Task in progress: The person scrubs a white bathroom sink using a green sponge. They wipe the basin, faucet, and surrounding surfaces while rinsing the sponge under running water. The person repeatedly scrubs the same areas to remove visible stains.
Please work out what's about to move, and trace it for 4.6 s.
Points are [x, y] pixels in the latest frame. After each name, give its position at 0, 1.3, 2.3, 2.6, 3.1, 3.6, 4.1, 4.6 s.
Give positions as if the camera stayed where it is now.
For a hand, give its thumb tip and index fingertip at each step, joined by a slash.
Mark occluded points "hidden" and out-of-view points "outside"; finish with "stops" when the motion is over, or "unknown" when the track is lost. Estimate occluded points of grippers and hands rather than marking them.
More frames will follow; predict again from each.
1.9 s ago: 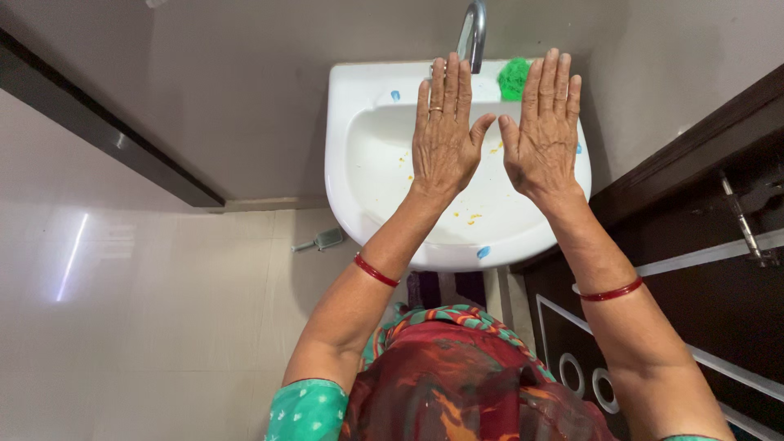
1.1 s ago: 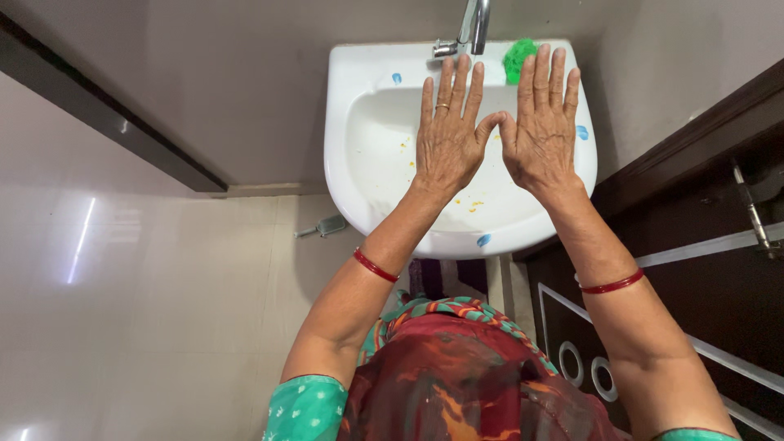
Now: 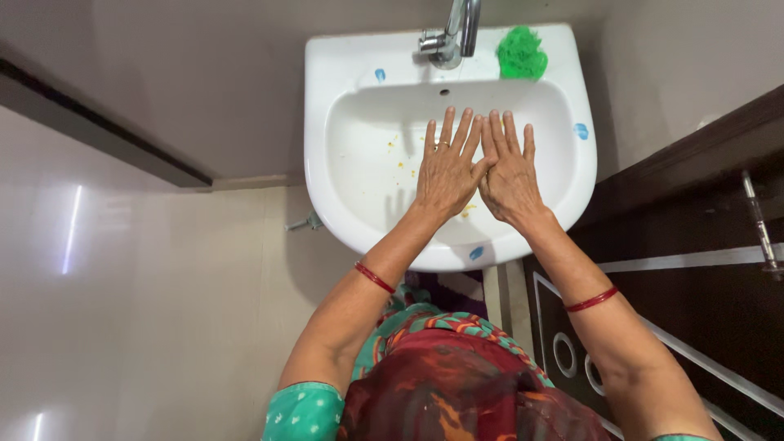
green scrubbing sponge: [522, 54] [522, 54] [506, 56] [457, 67] [375, 68] [373, 47] [381, 58] [380, 69]
left hand: [494, 160]/[479, 118] [472, 120]/[458, 94] [461, 114]/[454, 77] [469, 105]/[454, 76] [407, 83]/[385, 61] [401, 65]/[375, 44] [409, 78]/[384, 54] [412, 95]/[386, 70]
right hand: [476, 161]/[487, 118] [511, 102]/[520, 60] [494, 77]/[488, 52] [465, 100]/[451, 75] [381, 100]/[382, 69] [358, 103]/[365, 53] [377, 102]/[376, 62] [376, 114]/[375, 81]

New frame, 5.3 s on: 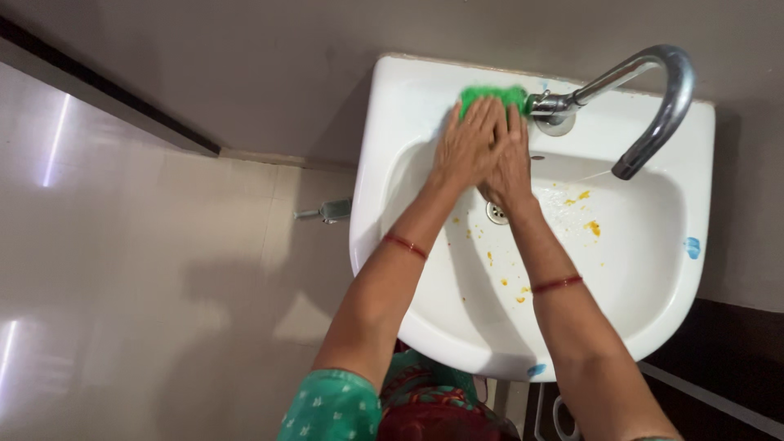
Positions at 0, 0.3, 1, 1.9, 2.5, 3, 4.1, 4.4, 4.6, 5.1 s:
green scrubbing sponge: [494, 104] [410, 98] [410, 137] [393, 213] [390, 216] [398, 235] [426, 253] [440, 267] [480, 291] [569, 305]
left hand: [514, 136]/[496, 97] [425, 127]/[410, 95] [423, 172]/[408, 137] [387, 237]/[398, 207] [380, 238]/[396, 212] [386, 254]/[404, 230] [424, 273]/[430, 262] [434, 282]/[438, 278] [462, 302]/[472, 296] [544, 313]/[557, 295]
right hand: [460, 144]/[483, 99] [398, 159]/[402, 105] [401, 181]/[398, 143] [404, 231]/[396, 224] [402, 237]/[392, 230] [414, 254]/[401, 248] [439, 274]/[436, 264] [451, 281]/[445, 261] [485, 309]/[476, 294] [566, 314]/[561, 290]

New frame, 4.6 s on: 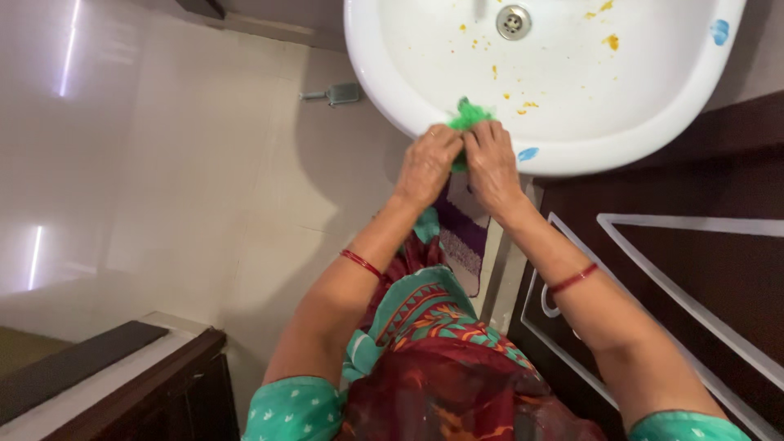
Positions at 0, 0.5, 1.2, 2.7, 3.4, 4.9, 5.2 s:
green scrubbing sponge: [469, 125] [565, 139] [621, 129] outside outside hidden outside
left hand: [450, 146]/[461, 139] [539, 155]/[555, 134] [595, 157]/[608, 129] [664, 16]/outside [629, 14]/outside outside outside
right hand: [475, 153]/[465, 134] [563, 158]/[559, 129] [613, 161]/[623, 127] [673, 27]/outside outside outside outside

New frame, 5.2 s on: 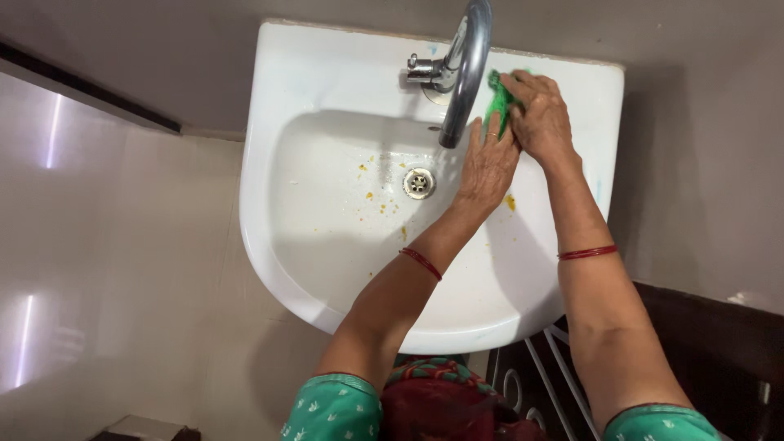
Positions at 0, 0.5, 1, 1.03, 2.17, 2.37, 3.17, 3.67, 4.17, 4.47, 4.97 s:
green scrubbing sponge: [500, 104] [536, 52] [481, 47] [479, 48] [503, 62] [501, 56] [489, 31] [475, 44] [459, 65] [467, 44] [471, 47]
left hand: [507, 151]/[514, 131] [546, 140]/[545, 87] [464, 85]/[453, 29] [461, 96]/[449, 39] outside/[489, 19] outside/[486, 8] outside outside/[470, 9] [462, 81]/[471, 23] [464, 65]/[473, 21] [455, 63]/[474, 18]
right hand: [519, 109]/[506, 79] [555, 52]/[573, 28] [457, 82]/[476, 41] [453, 89]/[473, 48] [503, 8]/[514, 19] outside/[514, 9] outside/[492, 14] [464, 55]/[469, 37] [471, 74]/[476, 61] [486, 52]/[492, 48] [497, 61]/[485, 69]

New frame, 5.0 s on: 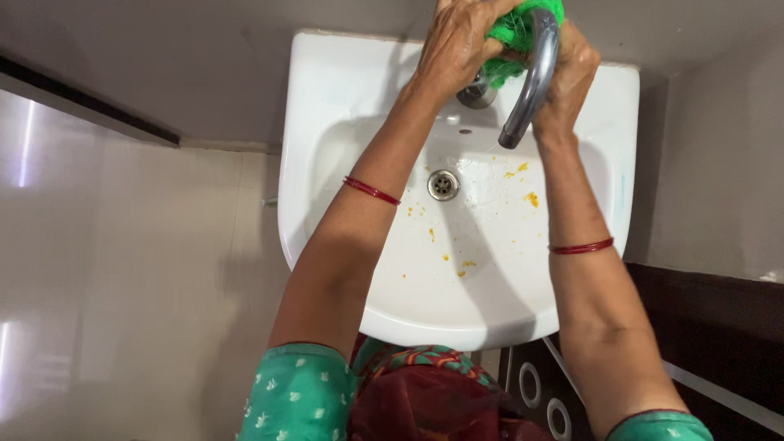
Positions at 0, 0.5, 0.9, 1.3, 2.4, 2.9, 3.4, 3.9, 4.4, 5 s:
green scrubbing sponge: [517, 34] [512, 45] [496, 65] [530, 46] [492, 93] [460, 75] [471, 84] [484, 119] [523, 88] [542, 93]
left hand: [498, 51]/[519, 8] [495, 54]/[516, 16] [490, 73]/[497, 31] [491, 59]/[538, 4] [469, 121]/[489, 88] [436, 112]/[440, 94] [461, 116]/[458, 108] [465, 148]/[467, 137] [487, 123]/[497, 97] [510, 146]/[516, 108]
right hand: [545, 44]/[531, 53] [529, 50]/[530, 51] [508, 75]/[510, 77] [562, 57]/[548, 17] [496, 105]/[493, 77] [452, 103]/[447, 82] [472, 108]/[465, 96] [488, 136]/[487, 131] [502, 104]/[504, 78] [524, 111]/[524, 83]

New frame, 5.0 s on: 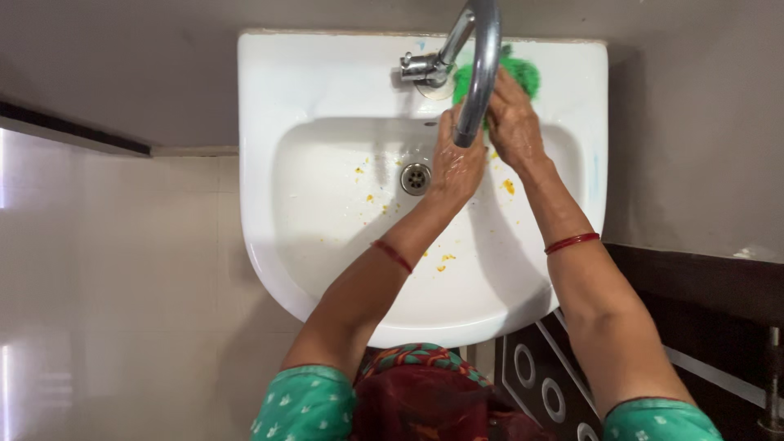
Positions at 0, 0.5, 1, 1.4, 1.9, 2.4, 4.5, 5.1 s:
green scrubbing sponge: [496, 81] [542, 78] [579, 72] [527, 56] [588, 128] [592, 125] [418, 248] [439, 199]
left hand: [471, 142]/[471, 101] [499, 128]/[501, 93] [539, 140]/[541, 82] [521, 147]/[501, 86] [552, 179]/[552, 124] [551, 180]/[569, 126] unknown
right hand: [480, 102]/[476, 73] [524, 87]/[532, 54] [555, 84]/[567, 54] [506, 87]/[502, 57] [566, 146]/[586, 114] [571, 133]/[583, 107] [422, 238]/[409, 229] [450, 190]/[440, 179]

